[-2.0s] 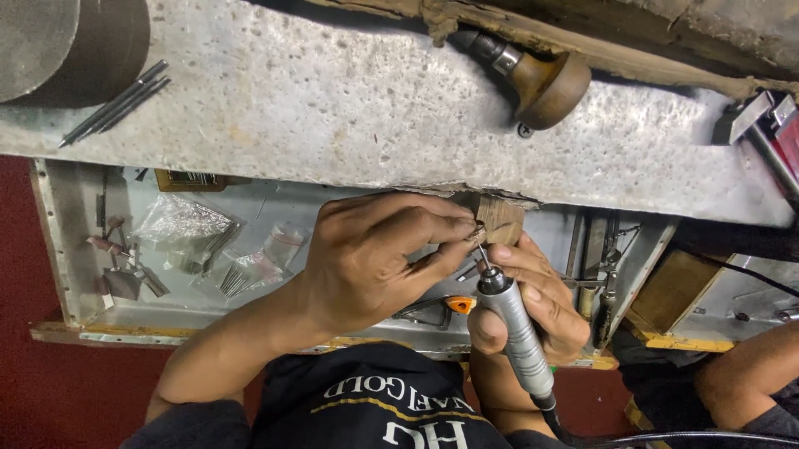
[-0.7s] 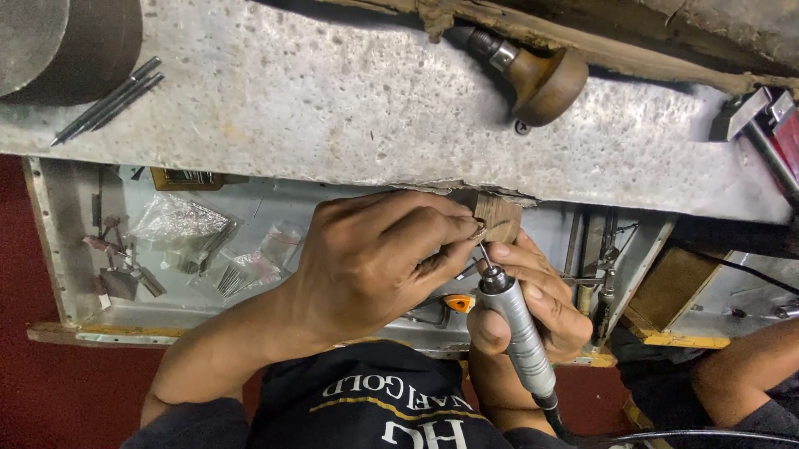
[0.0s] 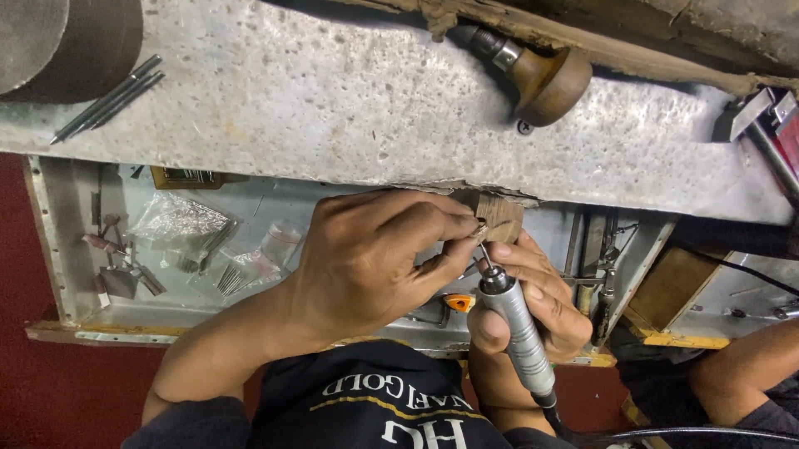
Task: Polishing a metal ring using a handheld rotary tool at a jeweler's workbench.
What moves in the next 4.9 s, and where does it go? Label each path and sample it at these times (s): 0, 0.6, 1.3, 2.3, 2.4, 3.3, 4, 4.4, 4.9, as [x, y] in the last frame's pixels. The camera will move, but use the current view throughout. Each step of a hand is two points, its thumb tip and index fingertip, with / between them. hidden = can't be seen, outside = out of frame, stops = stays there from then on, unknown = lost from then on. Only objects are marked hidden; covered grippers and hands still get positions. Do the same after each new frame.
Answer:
small gold ring: [481, 226] [481, 226] [482, 227] [469, 242] [470, 237] [474, 220] [479, 224] [479, 225] [464, 226]
silver rotary tool handpiece: [517, 332] [516, 332] [517, 330] [544, 334] [548, 335] [538, 336] [542, 336] [541, 335] [551, 333]
left hand: [475, 228]/[462, 230] [476, 230]/[463, 227] [478, 230]/[462, 227] [461, 239]/[469, 230] [466, 239]/[467, 225] [466, 231]/[466, 222] [473, 233]/[478, 218] [468, 232]/[478, 217] [482, 244]/[464, 204]
right hand: [493, 331]/[537, 292] [490, 327]/[535, 293] [490, 327]/[536, 293] [524, 338]/[531, 275] [527, 337]/[557, 290] [504, 329]/[539, 292] [508, 321]/[539, 284] [508, 323]/[539, 285] [530, 324]/[545, 285]

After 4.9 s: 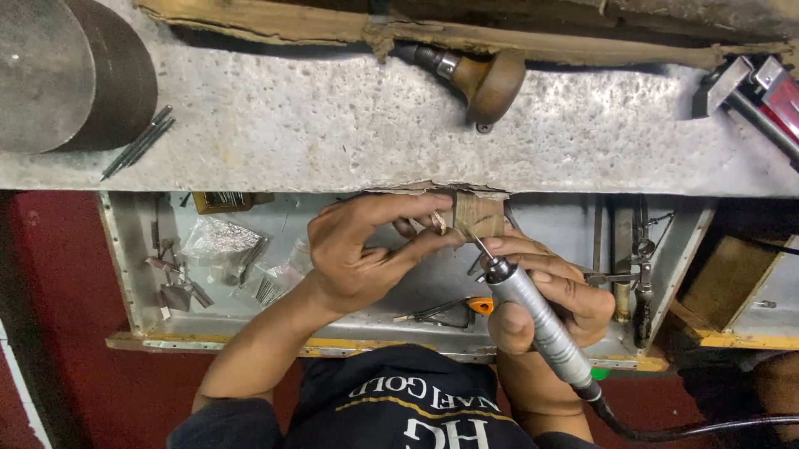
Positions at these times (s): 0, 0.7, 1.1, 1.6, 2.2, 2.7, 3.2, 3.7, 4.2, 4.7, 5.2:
silver rotary tool handpiece: [539, 323] [541, 326] [537, 326] [529, 325] [526, 326] stops
left hand: [461, 239]/[433, 203] [458, 240]/[436, 224] [453, 231]/[439, 222] [449, 231]/[437, 229] [443, 226]/[440, 221] [444, 232]/[434, 227] [443, 228]/[431, 221] [445, 230]/[436, 220] [436, 209]/[420, 208] [437, 224]/[429, 212] [445, 226]/[429, 214]
right hand: [517, 314]/[533, 276] [516, 309]/[535, 277] [504, 321]/[520, 280] [487, 314]/[507, 277] [486, 315]/[507, 277] [484, 316]/[507, 276] [481, 310]/[507, 277] [480, 314]/[509, 277] [482, 316]/[511, 279] [476, 313]/[505, 278] [475, 315]/[502, 279]

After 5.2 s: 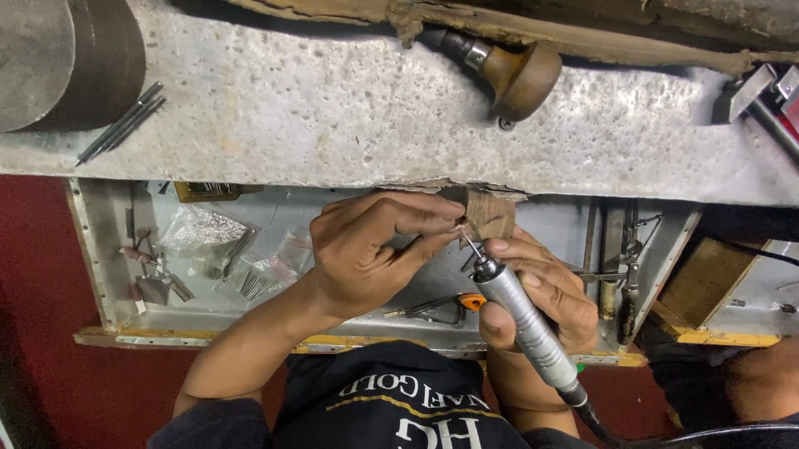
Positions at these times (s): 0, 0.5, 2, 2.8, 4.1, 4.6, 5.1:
left hand: [464, 225]/[447, 212] [457, 224]/[446, 212] [463, 228]/[448, 213] [462, 223]/[449, 212] [468, 236]/[451, 222] [462, 237]/[450, 237] [458, 236]/[455, 236]
right hand: [480, 314]/[510, 278] [483, 313]/[513, 279] [488, 318]/[516, 282] [482, 318]/[515, 281] [512, 324]/[541, 282] [484, 319]/[517, 283] [506, 304]/[519, 282]

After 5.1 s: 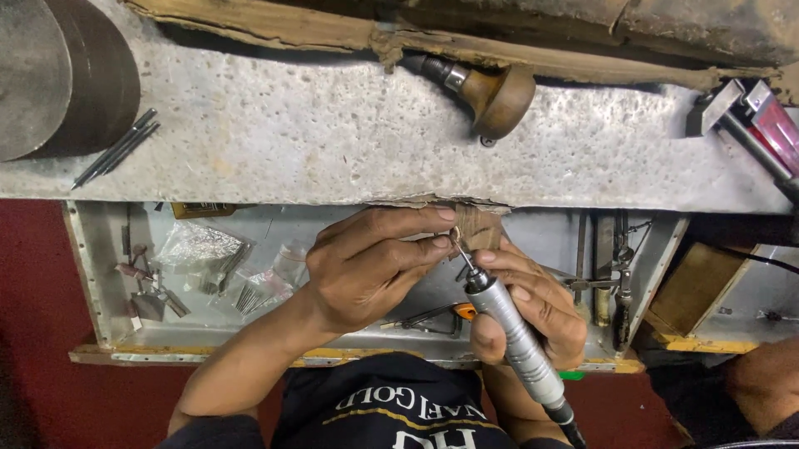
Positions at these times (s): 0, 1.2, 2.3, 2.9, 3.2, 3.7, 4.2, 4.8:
small gold ring: [454, 234] [458, 235] [460, 241] [458, 241] [458, 241] [439, 261] [448, 258] [454, 255]
silver rotary tool handpiece: [516, 338] [528, 338] [524, 338] [523, 338] [523, 338] [543, 344] [539, 343] [523, 347]
left hand: [448, 249]/[444, 248] [447, 252]/[452, 244] [448, 255]/[445, 251] [446, 252]/[441, 252] [445, 254]/[441, 252] [416, 249]/[445, 247] [455, 277]/[445, 234] [449, 262]/[446, 244]
right hand: [498, 314]/[509, 292] [511, 328]/[529, 291] [500, 333]/[522, 295] [495, 333]/[520, 290] [496, 332]/[516, 294] [527, 338]/[557, 305] [525, 332]/[542, 301] [506, 342]/[528, 299]

